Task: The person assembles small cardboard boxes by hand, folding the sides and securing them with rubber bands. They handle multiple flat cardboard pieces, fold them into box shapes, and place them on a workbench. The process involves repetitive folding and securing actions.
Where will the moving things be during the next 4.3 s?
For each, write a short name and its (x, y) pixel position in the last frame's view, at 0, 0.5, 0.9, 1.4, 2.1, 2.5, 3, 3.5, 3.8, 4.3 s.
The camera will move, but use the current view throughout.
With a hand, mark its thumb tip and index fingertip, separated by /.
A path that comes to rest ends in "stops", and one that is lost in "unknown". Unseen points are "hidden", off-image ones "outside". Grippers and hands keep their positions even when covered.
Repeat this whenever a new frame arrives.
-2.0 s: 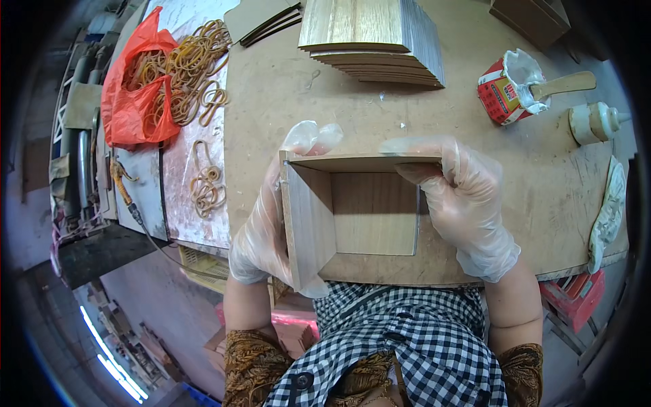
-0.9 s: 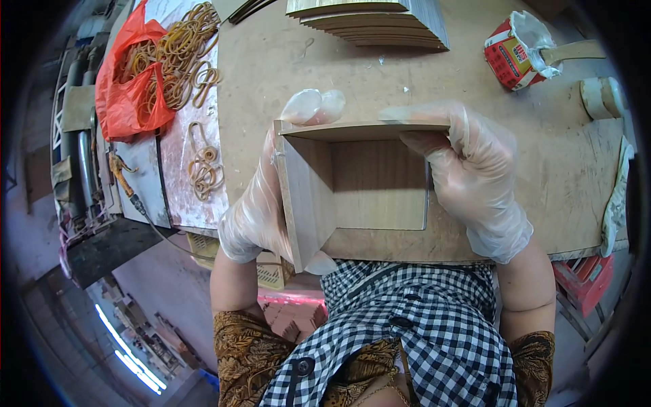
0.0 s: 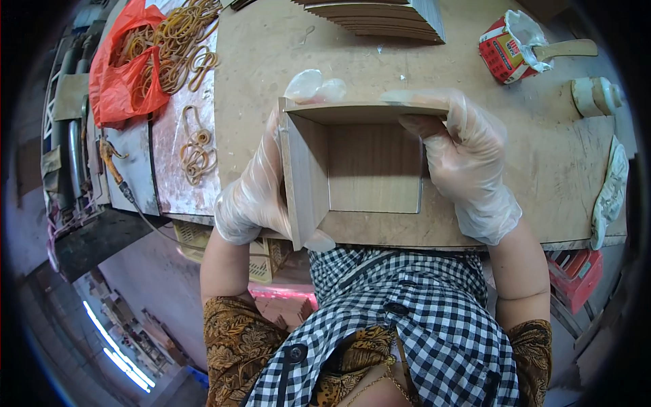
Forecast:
small wood-grain board box: (354, 165) (361, 166) (370, 163) stops
grooved wood-grain panel: outside outside outside outside outside outside (605, 237) (543, 252) (491, 174) (454, 157)
left hand: (324, 250)/(285, 89) (332, 262)/(279, 95) (197, 173)/(161, 108) (312, 36)/outside (339, 22)/outside outside unknown
right hand: (425, 121)/(407, 102) (416, 106)/(402, 76) (501, 108)/(484, 50) (499, 132)/(495, 99) (482, 119)/(482, 92) (497, 103)/(499, 77) (506, 365)/(548, 41) (460, 352)/(594, 83) (459, 257)/(519, 73) (442, 237)/(478, 74)

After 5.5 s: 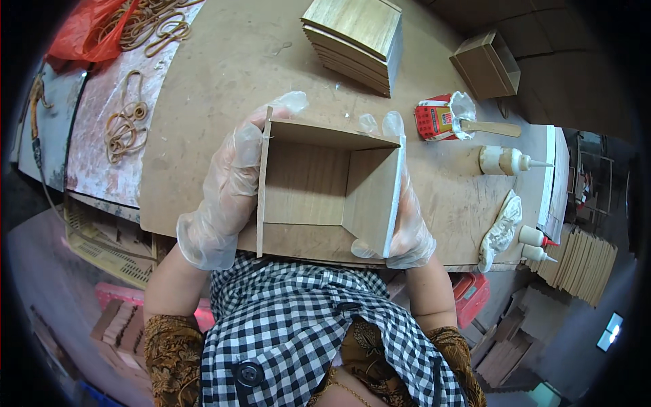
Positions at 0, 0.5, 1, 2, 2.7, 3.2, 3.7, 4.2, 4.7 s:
small wood-grain board box: (325, 185) (328, 190) (321, 193) (324, 193) (326, 179) (305, 177) stops
grooved wood-grain panel: (353, 22) (353, 22) (353, 22) (353, 22) (353, 22) (353, 22) (360, 20) (376, 13) (366, 12)
left hand: (246, 129)/(287, 112) (253, 132)/(289, 118) (256, 140)/(287, 126) (249, 144)/(288, 120) (247, 120)/(275, 86) (300, 60)/outside (309, 58)/outside (342, 58)/outside (339, 51)/outside
right hand: (354, 257)/(386, 135) (345, 256)/(371, 141) (346, 257)/(367, 141) (344, 257)/(365, 141) (350, 259)/(382, 137) (414, 243)/(435, 144) (409, 242)/(433, 147) (424, 163)/(434, 118) (368, 102)/(364, 51)

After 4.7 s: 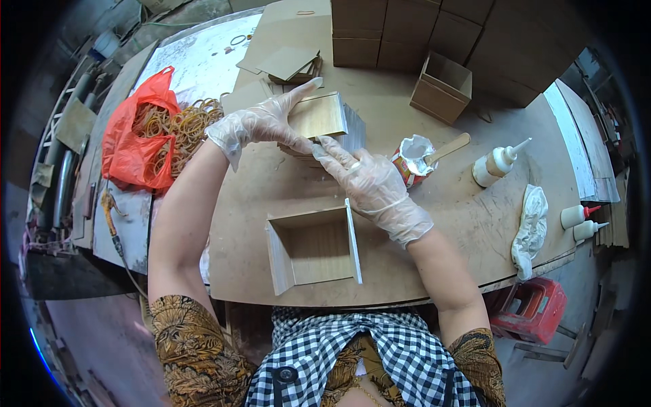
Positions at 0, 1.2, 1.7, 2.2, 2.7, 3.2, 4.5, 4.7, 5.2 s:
small wood-grain board box: (313, 248) (313, 248) (313, 248) (313, 248) (313, 248) (307, 248) (302, 251) (294, 251) (280, 250)
grooved wood-grain panel: (316, 117) (316, 102) (348, 128) (347, 189) (307, 238) (318, 231) (322, 222) (319, 221) (305, 235)
left hand: (310, 155)/(314, 85) (314, 135)/(309, 69) (331, 218)/(316, 48) (293, 281)/(239, 104) (288, 314)/(266, 205) (265, 236)/(269, 221) (282, 226)/(276, 227) (277, 225)/(273, 226) (260, 253)/(250, 217)
right hand: (347, 180)/(323, 148) (345, 177)/(327, 148) (340, 229)/(371, 71) (335, 286)/(353, 98) (340, 291)/(293, 187) (349, 288)/(310, 180) (348, 278)/(316, 170) (345, 279)/(315, 171) (331, 291)/(298, 190)

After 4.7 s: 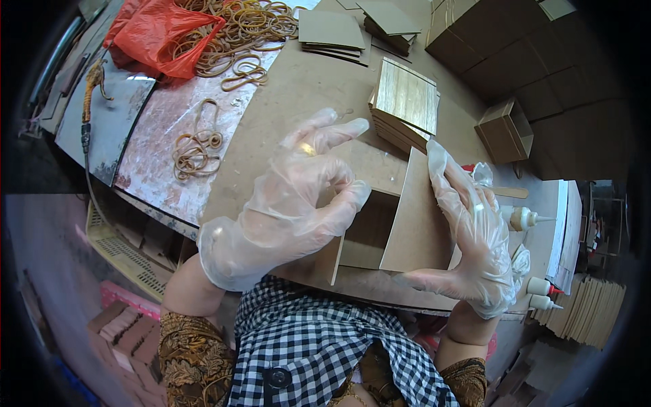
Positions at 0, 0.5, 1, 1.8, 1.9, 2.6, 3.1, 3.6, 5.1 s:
small wood-grain board box: (359, 232) (345, 225) (349, 230) (354, 234) (357, 231) (358, 233) (359, 234) (361, 233) (372, 233)
grooved wood-grain panel: (417, 215) (396, 223) (388, 232) (384, 236) (386, 233) (385, 234) (384, 235) (380, 235) (355, 231)
left hand: (355, 193)/(346, 192) (305, 217)/(303, 163) (316, 300)/(325, 177) (326, 295)/(337, 175) (326, 294)/(337, 175) (328, 295)/(337, 178) (328, 295)/(337, 178) (328, 291)/(343, 178) (335, 302)/(392, 187)
right hand: (401, 280)/(438, 160) (387, 291)/(406, 168) (387, 289)/(392, 175) (374, 297)/(388, 189) (371, 296)/(389, 187) (363, 295)/(385, 188) (363, 297)/(383, 188) (381, 294)/(382, 190) (385, 301)/(421, 195)

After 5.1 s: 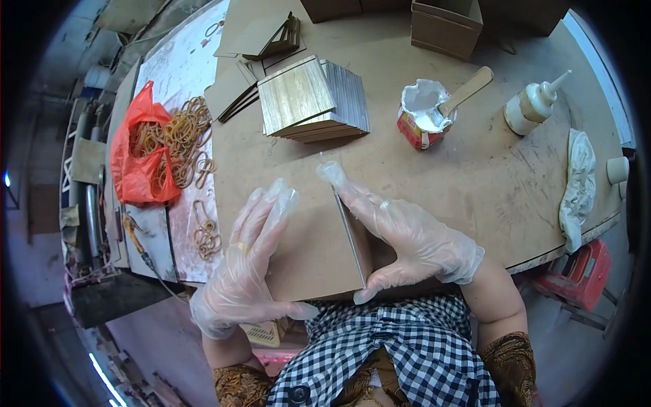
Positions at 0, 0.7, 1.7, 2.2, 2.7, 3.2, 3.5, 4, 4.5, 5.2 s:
small wood-grain board box: (320, 242) (319, 248) (308, 246) (307, 247) (318, 241) (310, 243) stops
tan rubber band: hidden hidden hidden hidden hidden hidden (184, 194) (213, 161) (210, 160) (209, 257)
left hand: (311, 313)/(288, 203) (305, 301)/(302, 209) (219, 264)/(252, 193) (217, 256)/(250, 190) (257, 210)/(274, 195) (243, 206)/(253, 182) (189, 231)/(197, 219) (212, 176)/(207, 175) (207, 174)/(203, 174) (168, 288)/(178, 245)
right hand: (365, 301)/(339, 183) (364, 300)/(339, 182) (362, 308)/(332, 178) (360, 302)/(327, 179) (359, 309)/(342, 166) (352, 308)/(340, 157) (418, 222)/(394, 142) (455, 167)/(437, 189) (457, 169)/(443, 198) (199, 238)/(187, 201)

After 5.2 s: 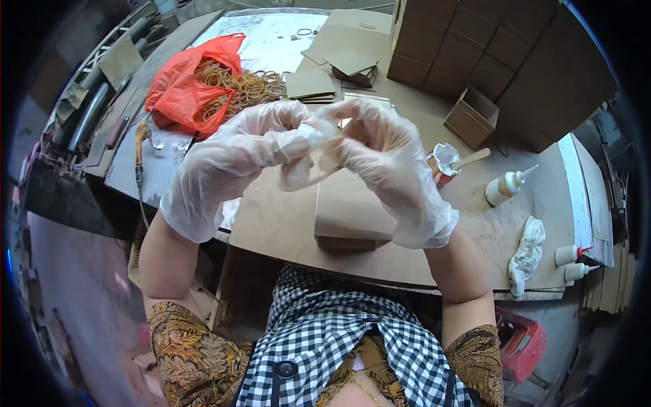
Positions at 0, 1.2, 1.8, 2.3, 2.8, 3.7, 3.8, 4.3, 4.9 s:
small wood-grain board box: (354, 209) (354, 209) (354, 209) (356, 222) (352, 223) (367, 209) (365, 210) (367, 216) (366, 216)
grooved wood-grain panel: (354, 203) (354, 203) (354, 203) (356, 221) (353, 222) (364, 242) (361, 244) (368, 250) (365, 252)
tan rubber band: (317, 161) (345, 162) (352, 174) (357, 190) (354, 192) (366, 198) (364, 192) (367, 179) hidden
left hand: (312, 148)/(322, 133) (286, 158)/(294, 119) (287, 173)/(302, 141) (310, 191)/(309, 164) (328, 199)/(326, 181) (328, 183)/(322, 149) (329, 176)/(319, 146) (332, 174)/(333, 156) (321, 181)/(333, 175)
right hand: (333, 141)/(332, 118) (409, 166)/(412, 145) (414, 169)/(409, 157) (394, 200)/(392, 189) (383, 191)/(373, 196) (403, 207)/(401, 167) (400, 198)/(400, 172) (405, 186)/(402, 177) (411, 184)/(404, 173)

